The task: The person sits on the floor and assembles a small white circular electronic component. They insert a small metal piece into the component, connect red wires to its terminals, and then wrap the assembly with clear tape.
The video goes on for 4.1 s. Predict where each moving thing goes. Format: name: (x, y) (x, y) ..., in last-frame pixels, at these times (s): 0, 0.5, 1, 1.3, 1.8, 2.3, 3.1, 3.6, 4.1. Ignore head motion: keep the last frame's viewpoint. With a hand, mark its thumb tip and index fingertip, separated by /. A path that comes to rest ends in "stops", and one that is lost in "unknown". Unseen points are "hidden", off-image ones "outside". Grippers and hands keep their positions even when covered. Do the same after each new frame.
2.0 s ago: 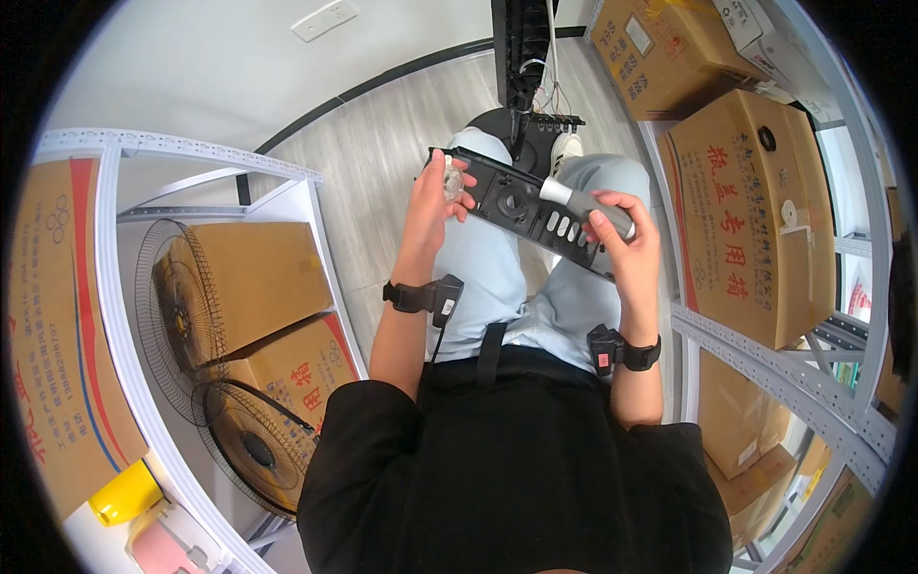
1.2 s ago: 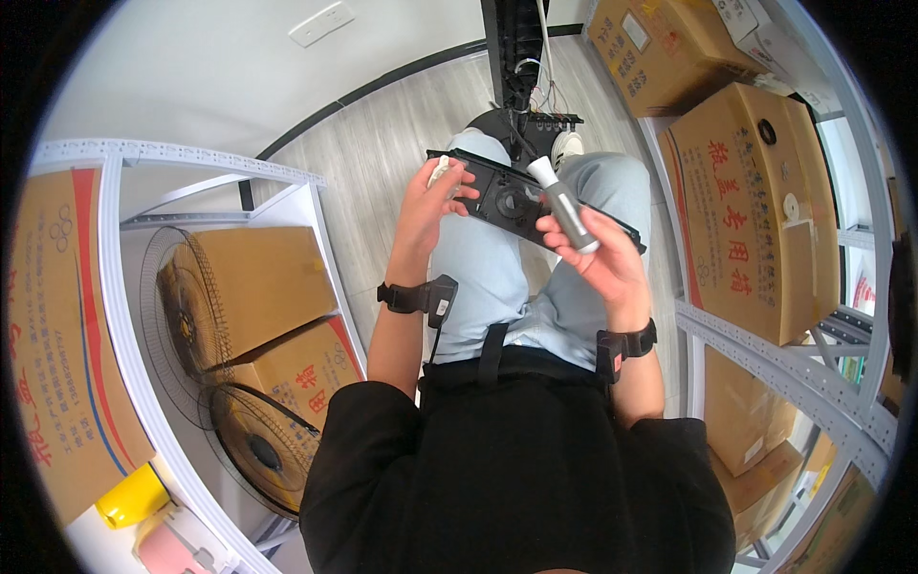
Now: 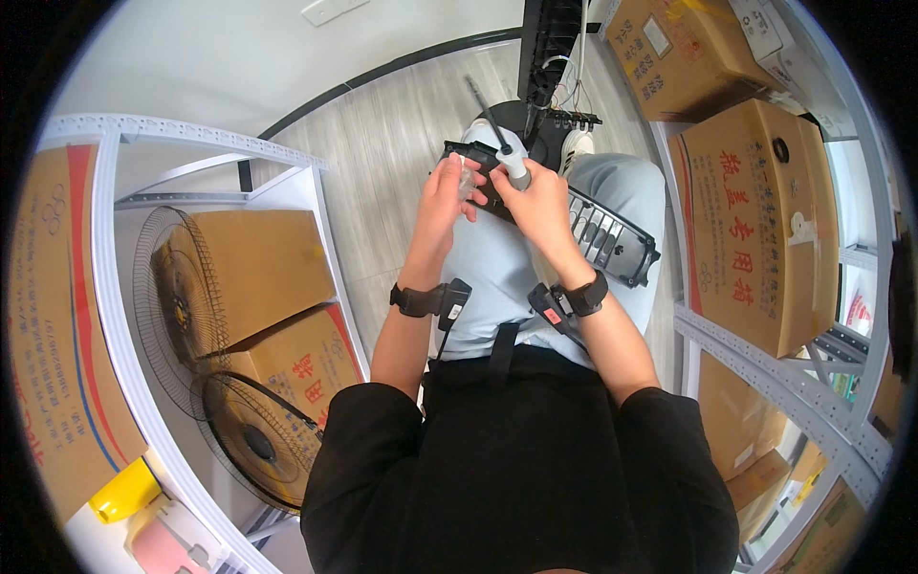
gray and white screwdriver: (509, 158) (532, 151) (535, 205) (537, 211) (545, 216) (549, 216) (543, 189) (554, 186) (558, 188)
white round timer mechanism: (465, 181) (451, 182) (441, 165) (433, 161) (441, 162) (453, 164) (443, 165) (453, 163) (454, 165)
clear plastic timer cover: hidden (454, 182) (442, 164) (434, 161) (444, 162) (458, 165) (447, 165) (458, 163) (457, 167)
left hand: (452, 155)/(476, 167) (431, 157)/(462, 162) (409, 144)/(447, 140) (402, 141)/(442, 136) (413, 139)/(453, 138) (436, 141)/(467, 145) (417, 141)/(455, 144) (427, 137)/(466, 141) (428, 140)/(466, 145)
right hand: (496, 174)/(504, 171) (517, 171)/(524, 171) (544, 236)/(548, 204) (550, 240)/(551, 207) (558, 243)/(559, 213) (571, 247)/(565, 210) (589, 208)/(599, 194) (590, 201)/(613, 182) (593, 198)/(614, 180)

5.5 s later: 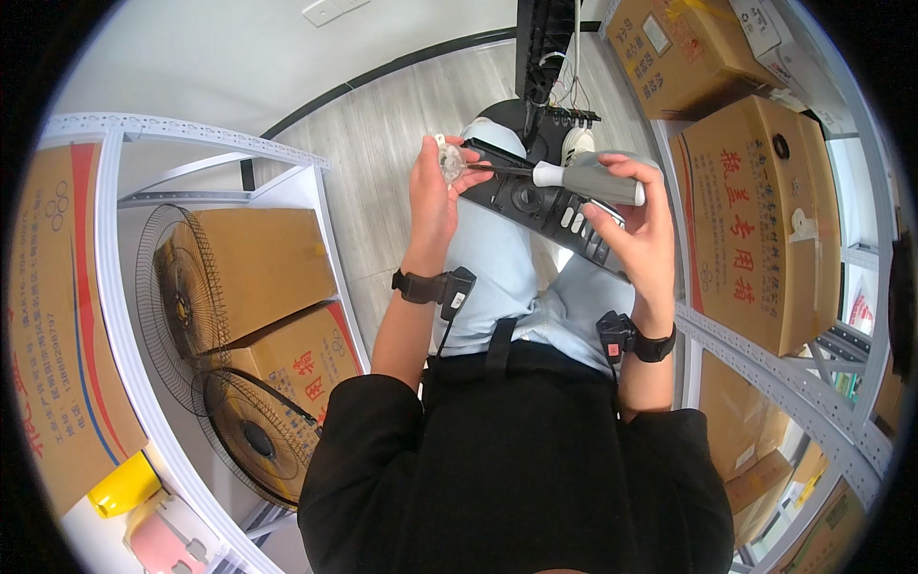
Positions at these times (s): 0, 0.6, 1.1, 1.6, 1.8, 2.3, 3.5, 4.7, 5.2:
black plastic fan control panel: (546, 205) (546, 205) (546, 205) (546, 205) (546, 205) (546, 206) (546, 206) (566, 223) (566, 223)
gray and white screwdriver: (549, 175) (552, 188) (566, 185) (569, 185) (571, 184) (594, 201) (595, 233) hidden hidden
white round timer mechanism: (449, 161) (451, 159) (452, 158) (449, 155) (448, 156) (453, 151) (476, 151) (531, 192) (535, 196)
clear plastic timer cover: (452, 162) (455, 161) (455, 159) hidden hidden hidden hidden (533, 193) (536, 196)
left hand: (424, 138)/(462, 142) (427, 136)/(463, 141) (427, 135)/(462, 140) (469, 149)/(464, 139) (475, 157)/(464, 139) (484, 156)/(470, 135) (497, 166)/(493, 144) (504, 162)/(553, 168) (508, 168)/(554, 174)
right hand: (592, 190)/(611, 163) (587, 203)/(602, 187) (600, 211)/(615, 191) unknown

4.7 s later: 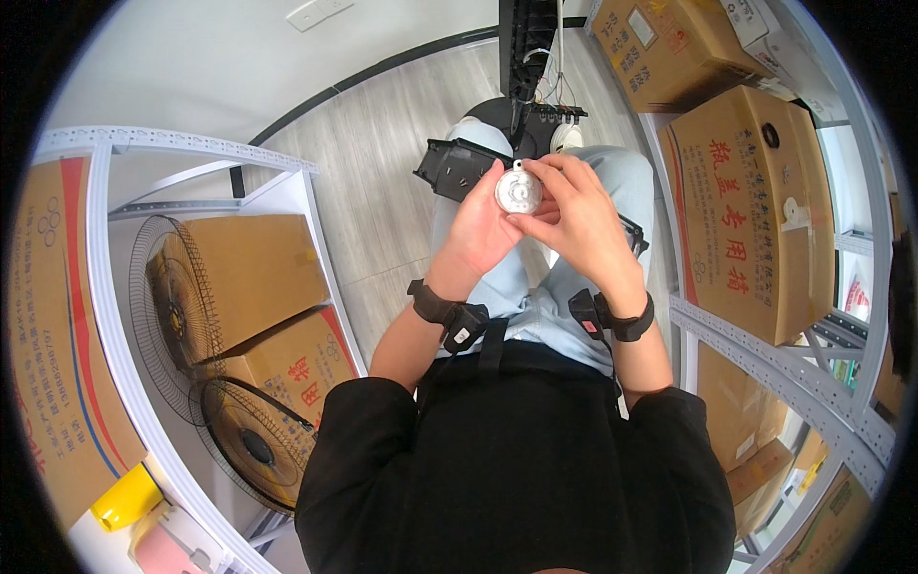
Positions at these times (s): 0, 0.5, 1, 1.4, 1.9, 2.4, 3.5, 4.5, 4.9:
white round timer mechanism: (518, 191) (522, 194) (521, 191) (518, 190) (517, 188) (501, 182) (506, 171) (534, 151) (532, 151)
clear plastic timer cover: (519, 191) (523, 194) (555, 174) (578, 176) (605, 177) (590, 187) hidden hidden hidden
left hand: (489, 162)/(539, 166) (494, 167)/(541, 171) (498, 164)/(544, 166) (493, 159)/(543, 167) (492, 157)/(543, 164) (473, 153)/(523, 156) (472, 141)/(528, 141) (493, 132)/(547, 113) (491, 136)/(545, 115)
right hand: (526, 218)/(535, 169) (532, 218)/(535, 172) (553, 205)/(558, 158) (592, 185)/(571, 152) (625, 171)/(592, 142) (583, 199)/(585, 160) (552, 230)/(548, 194) (535, 188)/(546, 168) (533, 184)/(539, 170)

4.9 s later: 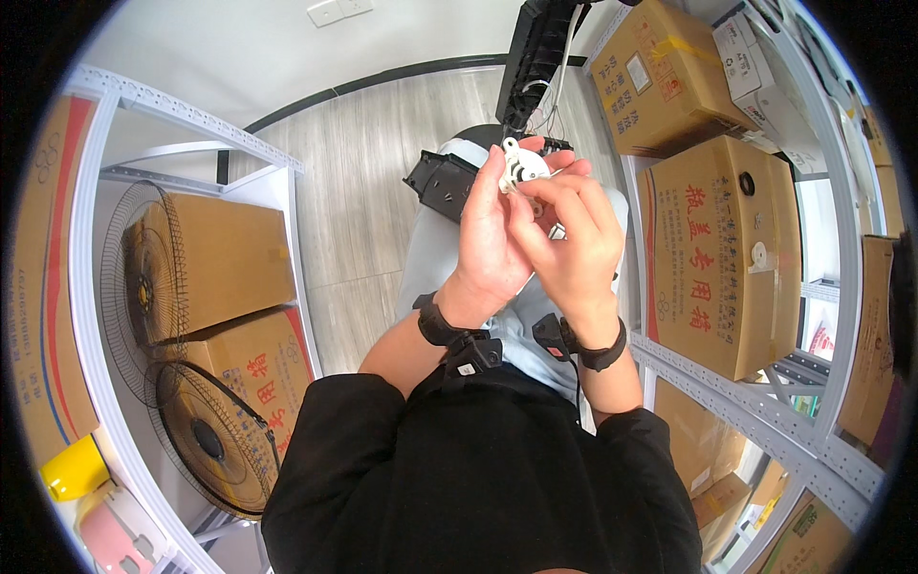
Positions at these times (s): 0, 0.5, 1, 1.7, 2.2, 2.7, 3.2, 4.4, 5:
white round timer mechanism: (524, 171) (509, 173) (500, 173) (496, 175) (496, 175) hidden hidden (497, 175) (500, 177)
small white gear with metal pin: (516, 185) (533, 208) (552, 208) (546, 214) (546, 224) stops
left hand: (488, 152)/(540, 140) (467, 147)/(524, 132) (457, 148)/(515, 130) stops
right hand: (520, 201)/(529, 187) (533, 221)/(542, 205) (561, 207)/(549, 203) (558, 214)/(536, 194) (556, 222)/(548, 210) (560, 223)/(557, 218) (560, 220)/(553, 211) (561, 224)/(554, 218) (549, 226)/(542, 209)

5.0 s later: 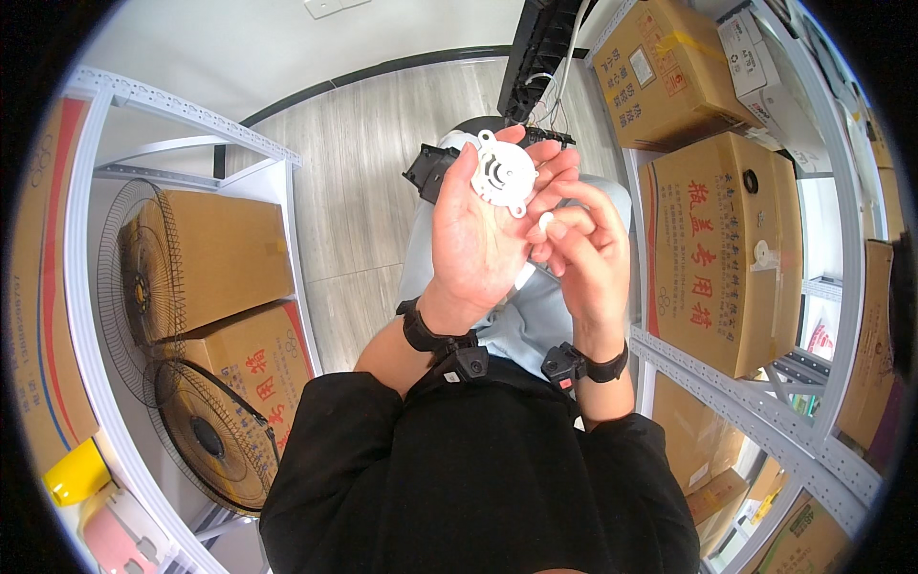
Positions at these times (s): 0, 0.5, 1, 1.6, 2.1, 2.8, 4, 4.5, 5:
white round timer mechanism: (503, 174) (506, 174) (507, 178) (507, 178) (506, 178) (507, 179) (519, 184) stops
small white gear with metal pin: (546, 222) (534, 224) (549, 213) (557, 214) (558, 211) (570, 201) (547, 176) stops
right hand: (554, 225)/(547, 207) (540, 230)/(544, 212) (550, 224)/(555, 206) (558, 224)/(563, 202) (558, 226)/(565, 198) (564, 212)/(570, 188) (552, 190)/(555, 173) stops

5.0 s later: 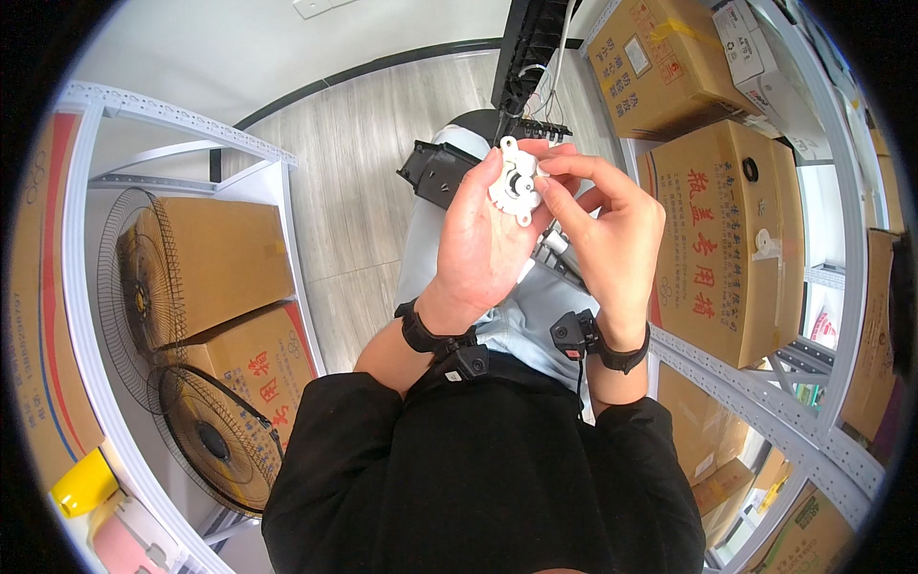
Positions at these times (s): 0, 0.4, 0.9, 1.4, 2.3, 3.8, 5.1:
left hand: (492, 149)/(546, 142) (494, 150)/(547, 141) (492, 151)/(545, 144) (492, 150)/(548, 143) (494, 151)/(547, 142) (490, 145)/(547, 137) (512, 162)/(549, 148)

